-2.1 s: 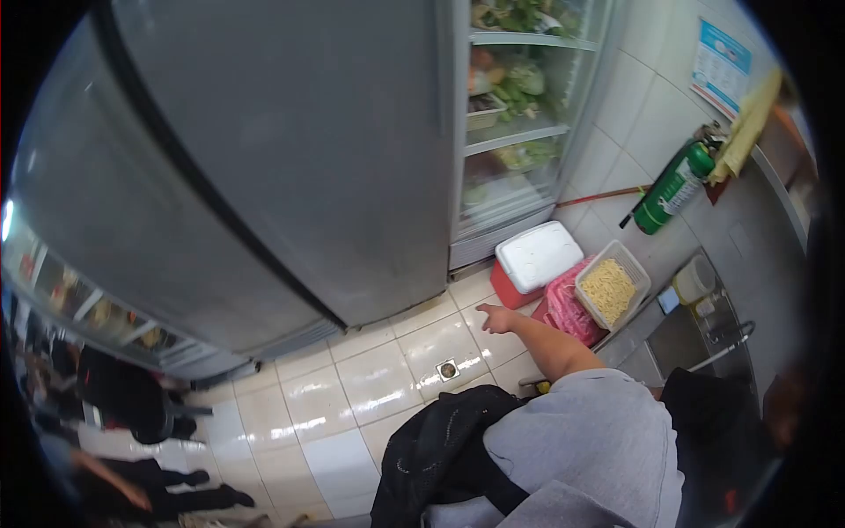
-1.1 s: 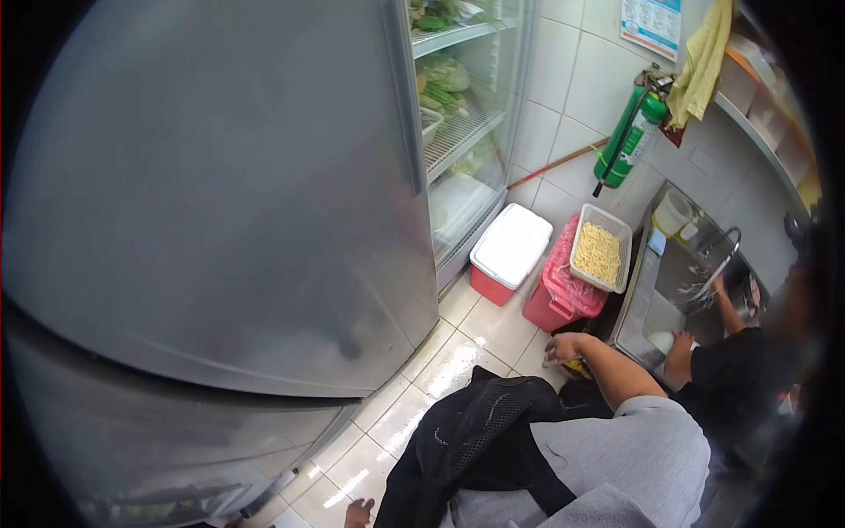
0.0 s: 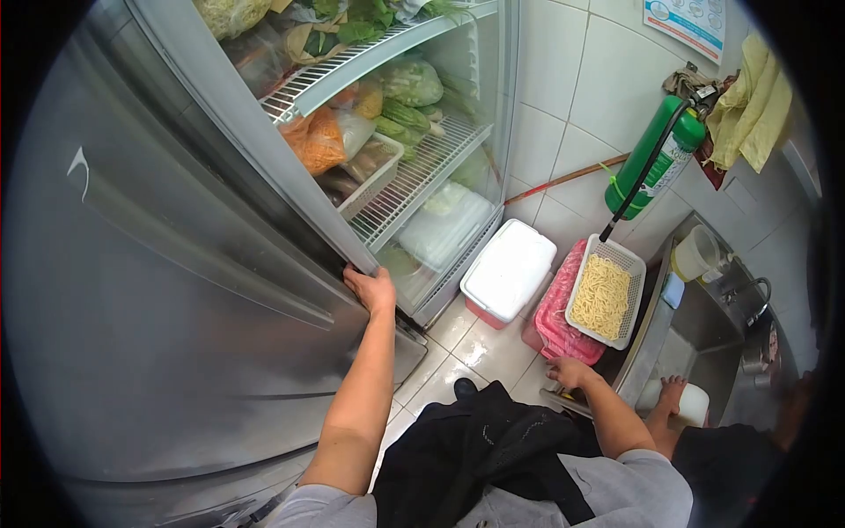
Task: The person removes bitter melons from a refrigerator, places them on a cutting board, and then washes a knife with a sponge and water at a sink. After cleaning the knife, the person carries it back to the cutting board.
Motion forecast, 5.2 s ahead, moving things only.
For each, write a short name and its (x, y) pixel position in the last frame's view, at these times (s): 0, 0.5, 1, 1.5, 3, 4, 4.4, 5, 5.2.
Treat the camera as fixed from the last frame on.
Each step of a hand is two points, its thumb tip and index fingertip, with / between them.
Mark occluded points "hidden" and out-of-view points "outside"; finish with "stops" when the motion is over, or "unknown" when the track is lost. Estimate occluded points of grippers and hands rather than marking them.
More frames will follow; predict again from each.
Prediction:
glass refrigerator door: (396, 145) (418, 133) (581, 152) (607, 171) stops
dark green bitter melon: hidden hidden (353, 137) (353, 137) (412, 121) (427, 124) (403, 182) (396, 210) (396, 211)
left hand: (377, 266)/(348, 260) (391, 280)/(373, 272) (370, 424)/(369, 412) (352, 426)/(351, 416) (408, 355)/(404, 348) (428, 247)/(427, 234) (427, 176)/(414, 168) (419, 198)/(410, 196) (421, 198)/(409, 196)
right hand: (547, 372)/(546, 360) (516, 346)/(511, 321) (570, 292)/(657, 180) (710, 313)/(774, 314) (378, 126)/(387, 99) (446, 115)/(447, 120) (448, 173)/(429, 169) (388, 128)/(381, 112) (392, 123)/(389, 114)

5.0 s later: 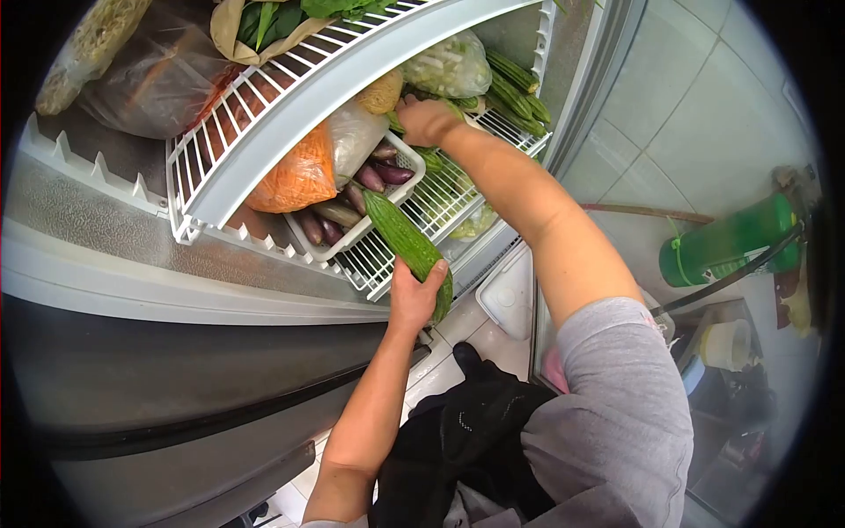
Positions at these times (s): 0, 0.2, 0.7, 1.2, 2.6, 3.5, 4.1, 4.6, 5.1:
dark green bitter melon: (409, 248) (409, 248) (429, 246) (435, 253) (459, 261) (462, 281) (453, 277) (421, 281) (419, 223)
slender bitter melon: (425, 154) (425, 154) (474, 186) (486, 228) (421, 249) (436, 258) (438, 259) (453, 288) (466, 306)
pair of bitter melons: (426, 125) (426, 125) (426, 125) (426, 125) (404, 116) (433, 137) (445, 140) (467, 166) (413, 240)
left hand: (440, 260)/(428, 250) (442, 260)/(427, 249) (451, 258)/(447, 250) (458, 268)/(448, 254) (466, 289)/(449, 259) (475, 298)/(459, 270) (473, 296)/(461, 278) (407, 264)/(432, 263) (414, 237)/(452, 204)
right hand: (408, 129)/(401, 102) (415, 124)/(411, 108) (499, 214)/(499, 196) (495, 273)/(472, 247) (419, 139)/(416, 105) (466, 185)/(475, 140) (442, 171)/(444, 111) (460, 164)/(476, 129) (435, 254)/(449, 179)

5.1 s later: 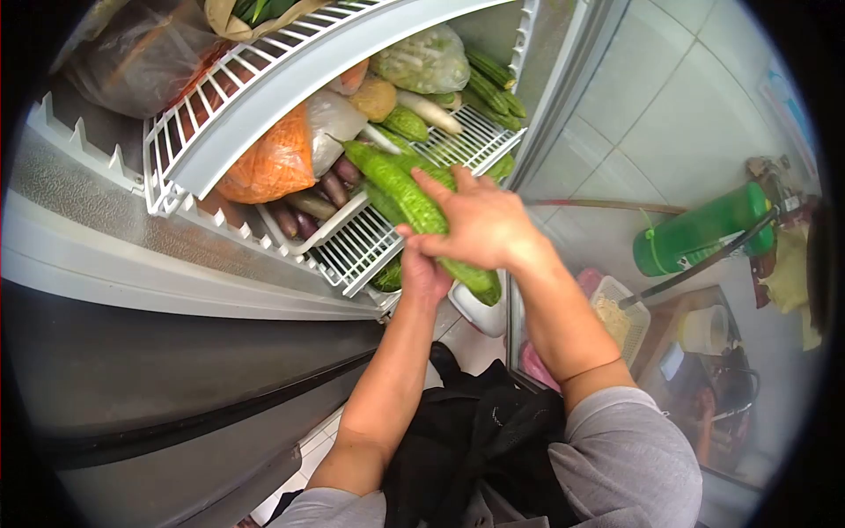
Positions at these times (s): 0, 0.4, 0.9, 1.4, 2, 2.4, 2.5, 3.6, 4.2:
dark green bitter melon: (396, 215) hidden hidden hidden hidden (475, 317) (481, 315) hidden hidden
slender bitter melon: (453, 292) (472, 310) (495, 317) (488, 325) (493, 311) (514, 291) (521, 290) hidden hidden
pair of bitter melons: (416, 205) (402, 243) (411, 283) (409, 284) (410, 274) (424, 260) (434, 258) (456, 426) outside
bright green bitter melon: (393, 140) (393, 140) (393, 140) (392, 141) (456, 165) (517, 175) (498, 186) (488, 385) outside
left hand: (395, 224)/(432, 194) (370, 267)/(413, 215) (358, 293)/(418, 250) (353, 306)/(410, 264) (360, 288)/(412, 249) (378, 263)/(438, 219) (386, 257)/(445, 212) (423, 371)/(476, 302) outside/(638, 499)
right hand: (420, 239)/(432, 166) (428, 299)/(413, 202) (446, 183)/(430, 142) (397, 161)/(396, 121) (492, 183)/(497, 154) (558, 203)/(562, 154) (547, 227)/(555, 162) (446, 462)/(502, 400) unknown

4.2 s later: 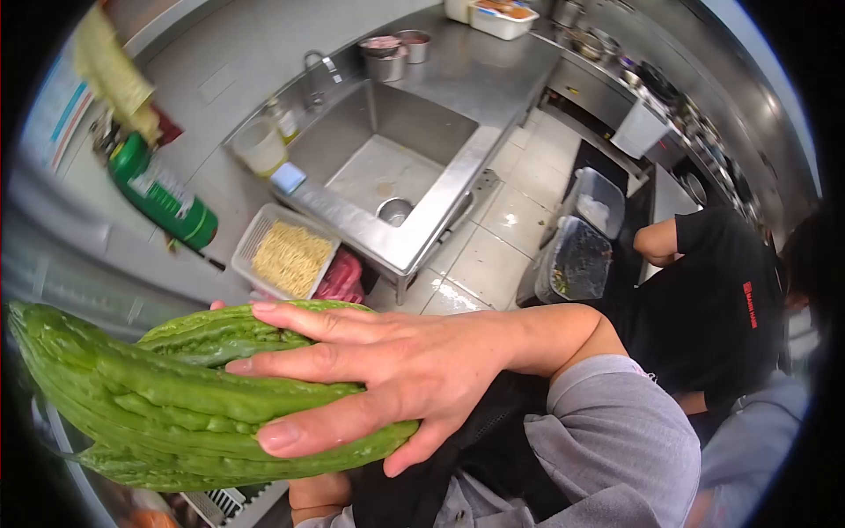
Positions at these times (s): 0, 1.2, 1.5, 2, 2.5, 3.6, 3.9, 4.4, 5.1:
pair of bitter melons: (211, 409) (608, 215) (682, 258) (685, 271) stops
bright green bitter melon: (185, 389) (630, 223) (692, 271) (702, 274) (698, 284) stops
left hand: (231, 387)/(224, 305) (606, 199)/(605, 214) (685, 243)/(675, 252) (684, 262)/(677, 241) (647, 235)/(639, 226) (334, 520)/(309, 513) (340, 510)/(316, 502) (217, 460)/(206, 456) (222, 470)/(213, 469)
right hand: (394, 457)/(263, 431) (631, 231)/(643, 209) (701, 272)/(703, 262) (693, 281)/(703, 280) (680, 236)/(683, 224) (287, 444)/(279, 442) (195, 436)/(181, 425) (120, 434)/(120, 435) (119, 433)/(111, 425)

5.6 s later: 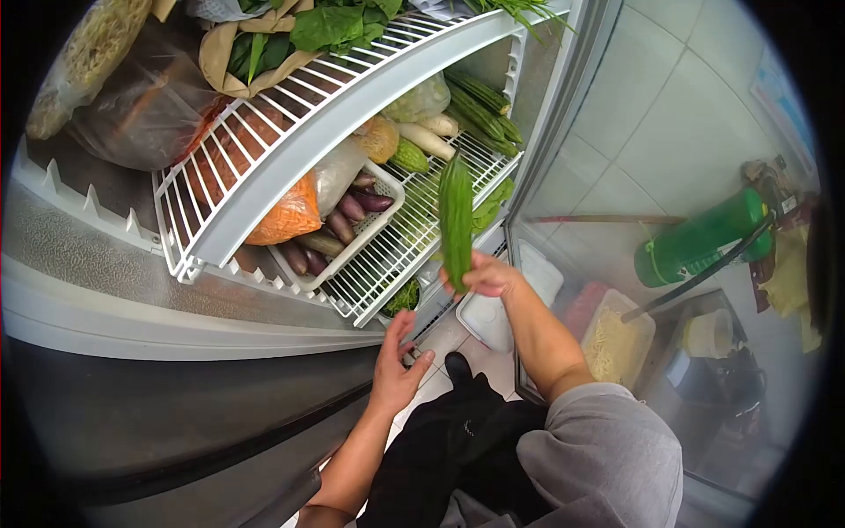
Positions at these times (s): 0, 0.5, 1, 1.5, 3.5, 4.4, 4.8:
plump dark green bitter melon: (456, 222) (392, 335) (397, 340) (395, 398) hidden outside outside
long light green bitter melon: (409, 156) (404, 155) (416, 156) (449, 252) hidden outside outside
left hand: (430, 350)/(407, 311) (421, 347)/(402, 324) (423, 351)/(402, 328) (435, 369)/(410, 335) unknown
right hand: (464, 274)/(443, 255) (406, 169)/(419, 144) (421, 161)/(443, 147) (480, 264)/(491, 280) unknown

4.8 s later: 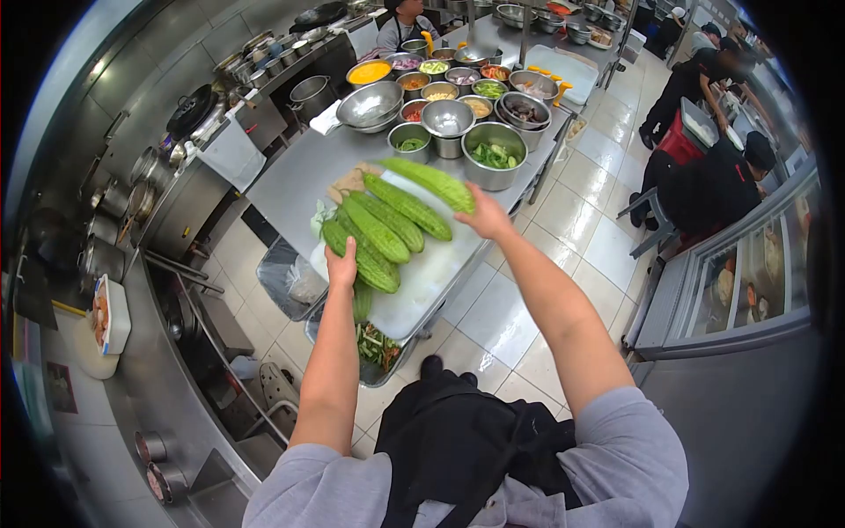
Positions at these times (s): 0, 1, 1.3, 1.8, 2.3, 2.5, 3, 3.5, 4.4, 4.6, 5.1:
plump dark green bitter melon: (359, 256) (441, 138) stops
long yellow-handled knife: hidden (566, 81) (558, 85) (583, 26) (594, 30) (596, 37) (601, 41) (587, 43) (566, 71) stops
yellow-handled knife: hidden (556, 58) (556, 58) (556, 58) (556, 58) (556, 58) (556, 58) (556, 58) (546, 66) (553, 53) (573, 22)
left hand: (353, 235)/(329, 240) (330, 241)/(312, 251) (359, 222)/(331, 225) (399, 170)/(374, 167) (413, 171)/(391, 166) (424, 165)/(403, 159) (419, 154)/(398, 148) (422, 157)/(402, 151) (427, 176)/(405, 172) (423, 180)/(402, 176) (428, 167)/(406, 161)
right hand: (457, 214)/(469, 179) (566, 68)/(564, 63) (556, 74)/(554, 74) (587, 6)/(586, 6) (618, 12)/(615, 12) (633, 28)/(627, 27) (636, 31)/(629, 29) (590, 32)/(588, 29) (540, 66)/(539, 65) (548, 42)/(548, 42) outside

